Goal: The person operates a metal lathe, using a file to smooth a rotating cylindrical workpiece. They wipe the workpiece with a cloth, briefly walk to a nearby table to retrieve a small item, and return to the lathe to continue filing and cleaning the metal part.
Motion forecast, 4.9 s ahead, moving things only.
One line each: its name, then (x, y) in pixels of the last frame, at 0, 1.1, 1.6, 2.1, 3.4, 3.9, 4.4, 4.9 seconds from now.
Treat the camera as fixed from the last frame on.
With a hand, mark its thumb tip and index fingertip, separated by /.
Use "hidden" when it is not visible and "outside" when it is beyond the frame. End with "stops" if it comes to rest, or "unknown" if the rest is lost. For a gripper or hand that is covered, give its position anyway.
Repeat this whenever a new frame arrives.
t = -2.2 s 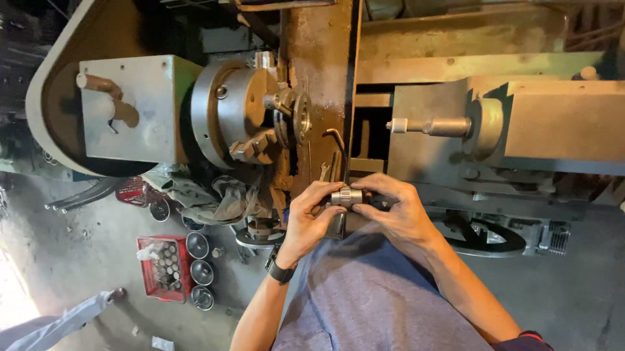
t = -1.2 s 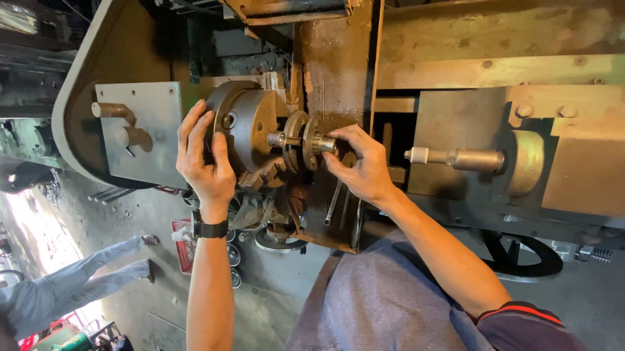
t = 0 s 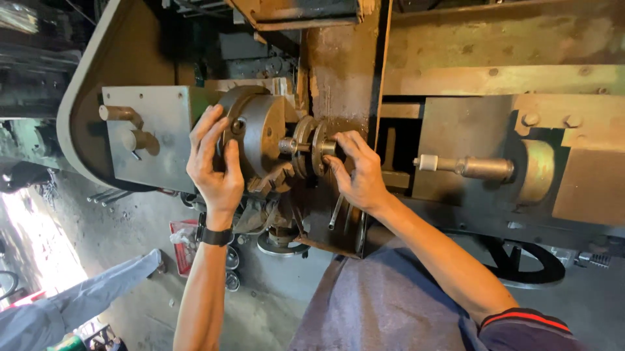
steel cylindrical pin: (329, 147) (312, 151) (310, 154) hidden hidden hidden hidden hidden
round lathe chuck with clamped workpiece: (256, 135) (258, 145) (258, 145) (258, 145) (258, 140) (265, 131) (263, 139) (303, 117)
hooked metal rod with handle: (362, 224) (362, 224) (362, 224) (362, 224) (337, 197) (331, 222) (325, 224) (313, 293)
left hand: (230, 141)/(226, 119) (308, 191)/(321, 167) (305, 196)/(321, 167) (312, 194)/(319, 167) (225, 122)/(203, 103) (222, 128)/(204, 110) (227, 165)/(190, 143) (286, 183)/(269, 174)
right hand: (328, 158)/(334, 136) (320, 96)/(298, 121) (317, 98)/(298, 125) (311, 105)/(300, 132) (353, 179)/(360, 178) (341, 244)/(362, 226) (358, 236)/(368, 226) (344, 312)/(337, 301)

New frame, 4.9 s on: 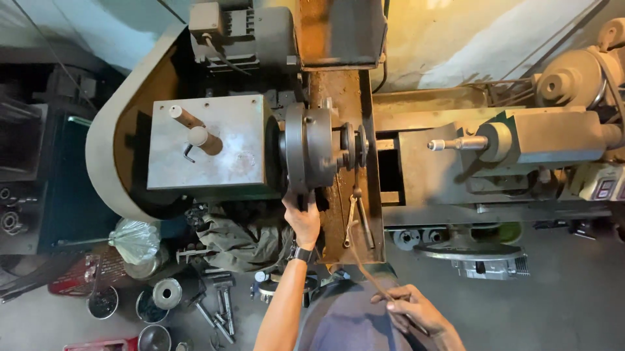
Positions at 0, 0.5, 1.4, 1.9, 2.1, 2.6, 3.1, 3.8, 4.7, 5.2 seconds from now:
hooked metal rod with handle: (369, 276) (359, 239) (361, 208) (365, 201) (364, 202) (365, 210) (352, 212) (357, 211) (346, 217) (349, 218)
left hand: (311, 194)/(297, 186) (310, 141)/(286, 119) (369, 144)/(373, 139) (366, 147)/(372, 140) (367, 147)/(372, 140) (367, 150)/(373, 141) (367, 152)/(373, 140) (373, 147)/(374, 141) (384, 147)/(379, 142) (391, 151)/(382, 135)
right hand: (389, 307)/(376, 304) (377, 261)/(351, 254) (368, 220)/(357, 217) (370, 217)/(360, 216) (361, 217)/(352, 217) (371, 221)/(365, 224) (361, 222)/(355, 221) (359, 220)/(351, 223) (344, 218)/(338, 222) (355, 222)/(344, 225)

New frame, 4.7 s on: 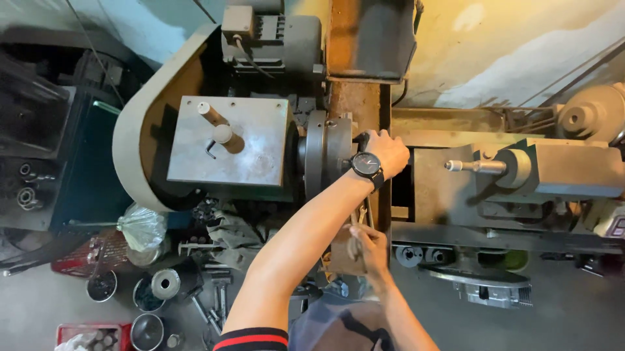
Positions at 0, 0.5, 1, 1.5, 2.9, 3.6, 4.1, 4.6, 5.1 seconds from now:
steel cylindrical pin: hidden hidden hidden hidden (343, 205) (282, 199) (249, 149) stops
needle roller bearing: hidden hidden hidden hidden (390, 184) (289, 198) (253, 154) stops
hooked metal rod with handle: (354, 226) (358, 227) (386, 228) (369, 211) stops
dirty grey rag: (237, 239) (237, 239) (237, 239) (237, 239) (237, 239) (237, 239) (266, 243) (236, 247) (228, 228)
left hand: (397, 160)/(393, 155) (404, 166)/(397, 149) (393, 159)/(388, 143) (388, 152)/(382, 142) (344, 215)/(337, 197) (283, 209)/(274, 189) (226, 178)/(211, 163) (218, 267)/(230, 240) (227, 240)/(223, 237)
right hand: (352, 227)/(345, 230) (362, 232)/(351, 234) (390, 251)/(389, 240) (390, 168)/(384, 159) (399, 189)/(397, 181) (318, 222)/(314, 206) (261, 268)/(256, 238) (219, 259)/(207, 241) (265, 255)/(254, 240)

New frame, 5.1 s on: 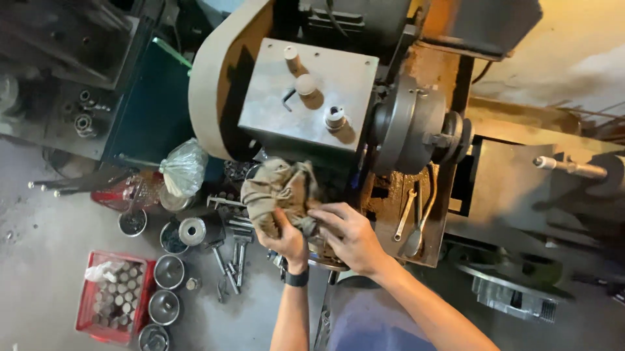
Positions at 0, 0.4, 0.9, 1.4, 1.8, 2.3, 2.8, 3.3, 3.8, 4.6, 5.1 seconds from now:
dirty grey rag: (278, 195) (292, 192) stops
strip of emery cloth: hidden hidden hidden hidden hidden hidden outside (557, 287) (515, 282) (461, 232) (413, 190)
left hand: (279, 207)/(275, 203) (328, 206)/(300, 178) (542, 275)/(548, 259) (623, 311)/outside (605, 301)/(603, 285) (572, 299)/(570, 285) (561, 298)/(557, 286) (540, 273)/(548, 280) (497, 264)/(499, 270) (422, 262)/(422, 260) (404, 245)/(402, 239)
right hand: (322, 230)/(315, 212) (366, 229)/(364, 216) (561, 255)/(571, 250) outside outside (609, 223)/(610, 221) outside (572, 303)/(575, 293) (518, 263)/(510, 263) (459, 213)/(456, 211) (411, 204)/(413, 194)

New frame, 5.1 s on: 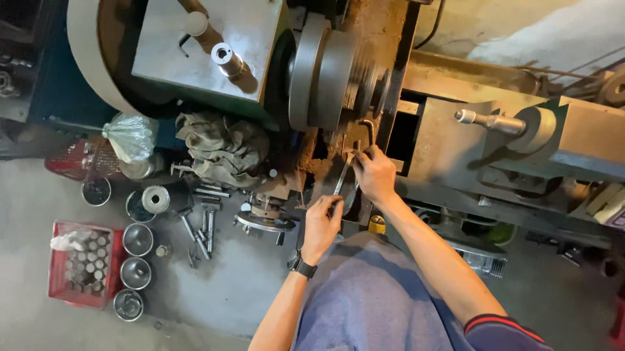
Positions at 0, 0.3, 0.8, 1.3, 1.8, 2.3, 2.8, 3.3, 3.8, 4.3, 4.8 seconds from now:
strip of emery cloth: (357, 148) (358, 148) (403, 160) (406, 136) (379, 101) (383, 110) (398, 142) (402, 139) (401, 138) (408, 136) (411, 134)
left hand: (341, 202)/(339, 197) (336, 207)/(336, 202) (306, 173)/(309, 167) (210, 52)/(180, 34) (234, 45)/(186, 9) (246, 49)/(196, 12) (245, 50)/(197, 15) (247, 51)/(207, 17) (248, 51)/(208, 19) (247, 52)/(212, 18) (249, 57)/(214, 22)
right hand: (355, 162)/(357, 152) (353, 170)/(355, 163) (406, 154)/(400, 152) (399, 120)/(386, 119) (383, 107)/(379, 94) (385, 120)/(371, 97) (385, 123)/(361, 104) (385, 121)/(361, 100) (384, 120)/(359, 102) (387, 118)/(369, 112) (389, 116)/(369, 107)

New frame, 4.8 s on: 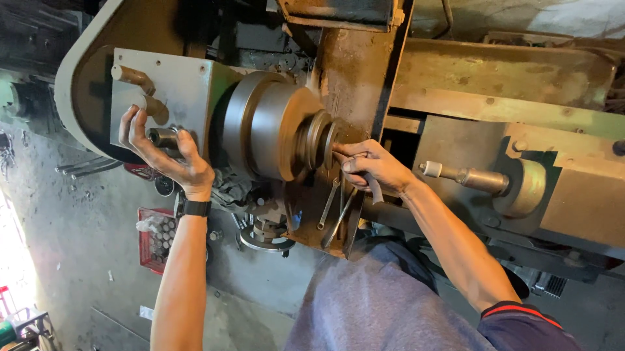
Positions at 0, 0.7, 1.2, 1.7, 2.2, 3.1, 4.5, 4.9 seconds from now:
right hand: (346, 168)/(328, 155) (347, 168)/(346, 169) (347, 169)/(344, 168) (345, 170)/(348, 171) (343, 168)/(337, 168) stops

